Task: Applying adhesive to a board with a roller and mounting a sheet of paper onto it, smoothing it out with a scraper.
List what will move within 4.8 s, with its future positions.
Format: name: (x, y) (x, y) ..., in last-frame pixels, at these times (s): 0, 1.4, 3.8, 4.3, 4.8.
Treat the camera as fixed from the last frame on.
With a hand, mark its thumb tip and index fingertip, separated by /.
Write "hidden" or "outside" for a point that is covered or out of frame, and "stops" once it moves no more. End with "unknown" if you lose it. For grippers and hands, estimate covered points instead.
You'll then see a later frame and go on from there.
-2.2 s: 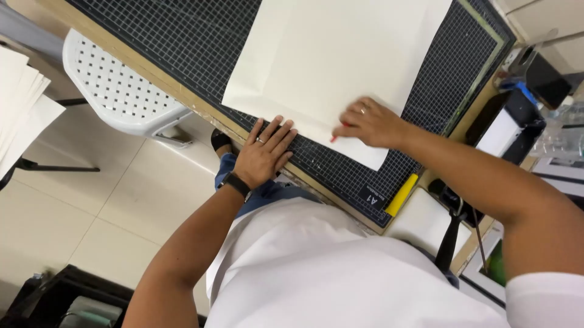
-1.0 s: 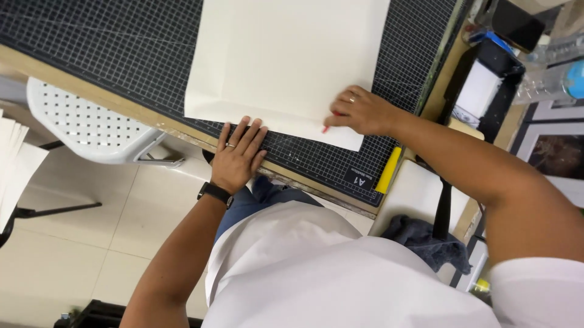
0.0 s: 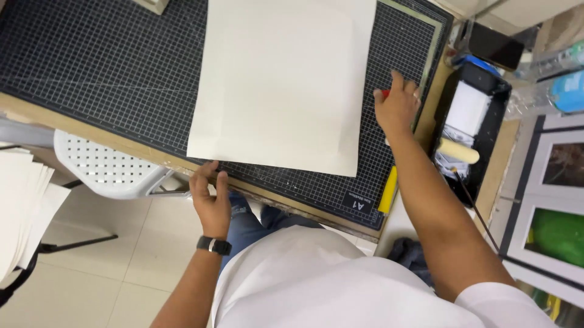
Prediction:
board covered with white paper: (285, 75) (223, 146) outside hidden hidden
red plastic scraper: (388, 95) (382, 129) stops
left hand: (220, 173)/(216, 162) (157, 202)/(146, 168) outside (14, 194)/outside (4, 200)/outside
right hand: (377, 91)/(396, 73) (268, 141)/(276, 129) outside outside/(2, 193) (31, 161)/(37, 149)

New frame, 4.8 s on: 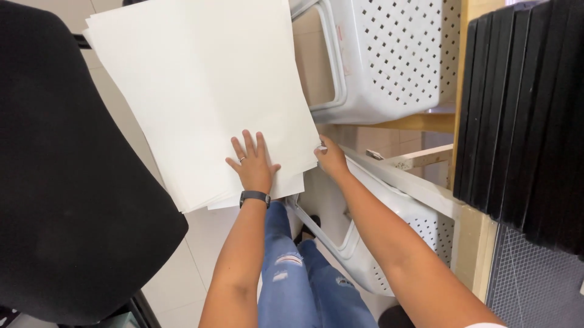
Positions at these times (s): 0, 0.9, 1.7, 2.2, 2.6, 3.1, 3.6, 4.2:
white paper sheet: (208, 98) (228, 115) outside outside outside outside outside outside
left hand: (277, 167)/(259, 134) (297, 170)/(295, 154) (323, 265)/(292, 237) outside outside outside outside outside
right hand: (316, 149)/(322, 137) (335, 138)/(332, 140) outside outside outside outside outside outside

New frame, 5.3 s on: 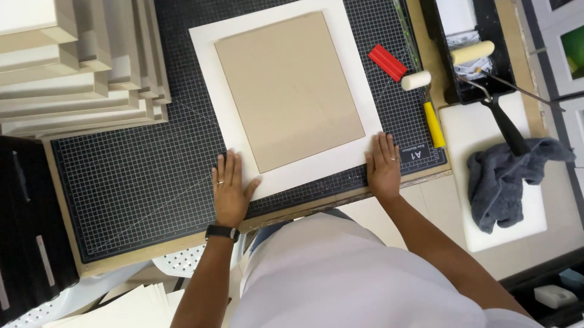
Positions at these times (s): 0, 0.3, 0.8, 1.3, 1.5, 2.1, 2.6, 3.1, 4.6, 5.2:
paint roller with black handle: (485, 93) (485, 93) (485, 93) (485, 93) (485, 93) (485, 93) (482, 92) (475, 45) (495, 74) (501, 74)
left hand: (259, 180)/(238, 154) (273, 198)/(246, 160) (265, 189)/(247, 153) (273, 166)/(247, 134) (273, 168)/(246, 135) (277, 166)/(243, 129) (453, 141)/(476, 118) (500, 105)/(504, 90) (490, 98)/(501, 87) (468, 120)/(475, 115)
right hand: (368, 154)/(375, 136) (376, 152)/(384, 135) (365, 161)/(374, 143) (349, 146)/(358, 128) (348, 148)/(358, 131) (469, 113)/(496, 99) (504, 126)/(506, 101) (504, 70)/(500, 50) (544, 77)/(534, 69) (550, 79)/(538, 68)

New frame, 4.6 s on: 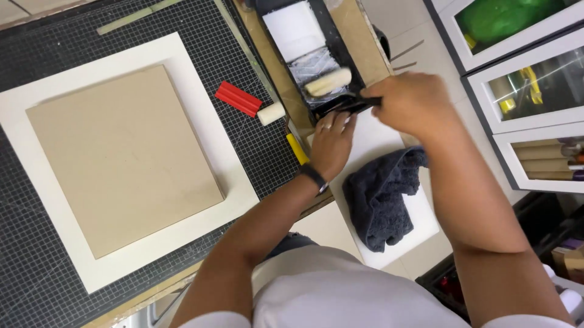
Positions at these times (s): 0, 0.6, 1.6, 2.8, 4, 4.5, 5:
paint roller with black handle: (351, 100) (355, 100) (151, 134) (104, 176) (89, 284) (344, 122) (332, 72)
left hand: (349, 127)/(355, 116) (335, 151)/(340, 145) (140, 247)/(89, 216) (138, 244)/(74, 218) (134, 243)/(82, 219) (121, 255)/(77, 220) (135, 245)/(75, 217)
right hand: (374, 110)/(367, 100) (379, 112)/(371, 100) (166, 171)/(160, 148) (117, 222)/(110, 187) outside/(103, 299) (354, 154)/(359, 134) (344, 94)/(341, 78)

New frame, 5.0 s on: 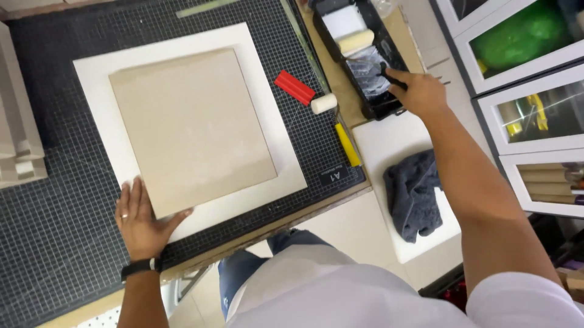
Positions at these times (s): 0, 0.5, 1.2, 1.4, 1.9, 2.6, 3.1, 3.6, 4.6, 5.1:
paint roller with black handle: (379, 66) (389, 70) (392, 69) (405, 85) (267, 82) (245, 55) (260, 49) (192, 64) (165, 74) (230, 58)
right hand: (391, 86)/(387, 72) (408, 84)/(402, 69) (415, 82)/(406, 68) (429, 95)/(421, 84) (314, 77)/(295, 71) (286, 42)/(266, 40) (302, 36)/(283, 33) (235, 55)/(212, 53) (207, 61)/(185, 59) (269, 53)/(254, 45)

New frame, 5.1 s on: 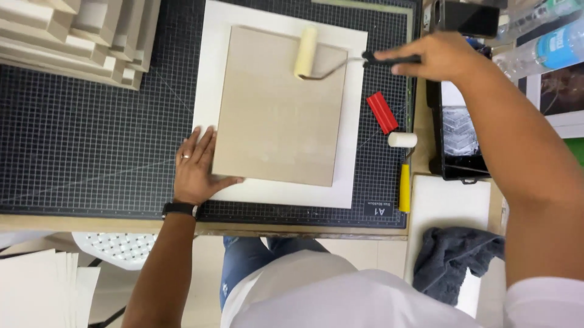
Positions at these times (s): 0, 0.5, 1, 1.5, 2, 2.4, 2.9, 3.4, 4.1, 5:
paint roller with black handle: (350, 59) (353, 89) (316, 198) (305, 202) (261, 184) (242, 109) (220, 102) (214, 96) (211, 120) (323, 110)
left hand: (242, 181)/(214, 132) (241, 181)/(215, 133) (239, 180)/(213, 134) (239, 179)/(213, 134) (236, 181)/(212, 134) (236, 182)/(211, 135) (225, 177)/(208, 138) (218, 187)/(196, 145) (216, 193)/(196, 147) (232, 193)/(212, 149)
right hand: (391, 72)/(377, 57) (365, 120)/(364, 100) (309, 241)/(319, 218) (298, 246)/(306, 222) (253, 230)/(264, 201) (236, 147)/(246, 121) (216, 139)/(223, 107) (206, 133)/(217, 107) (205, 165)/(214, 129) (312, 143)/(320, 118)

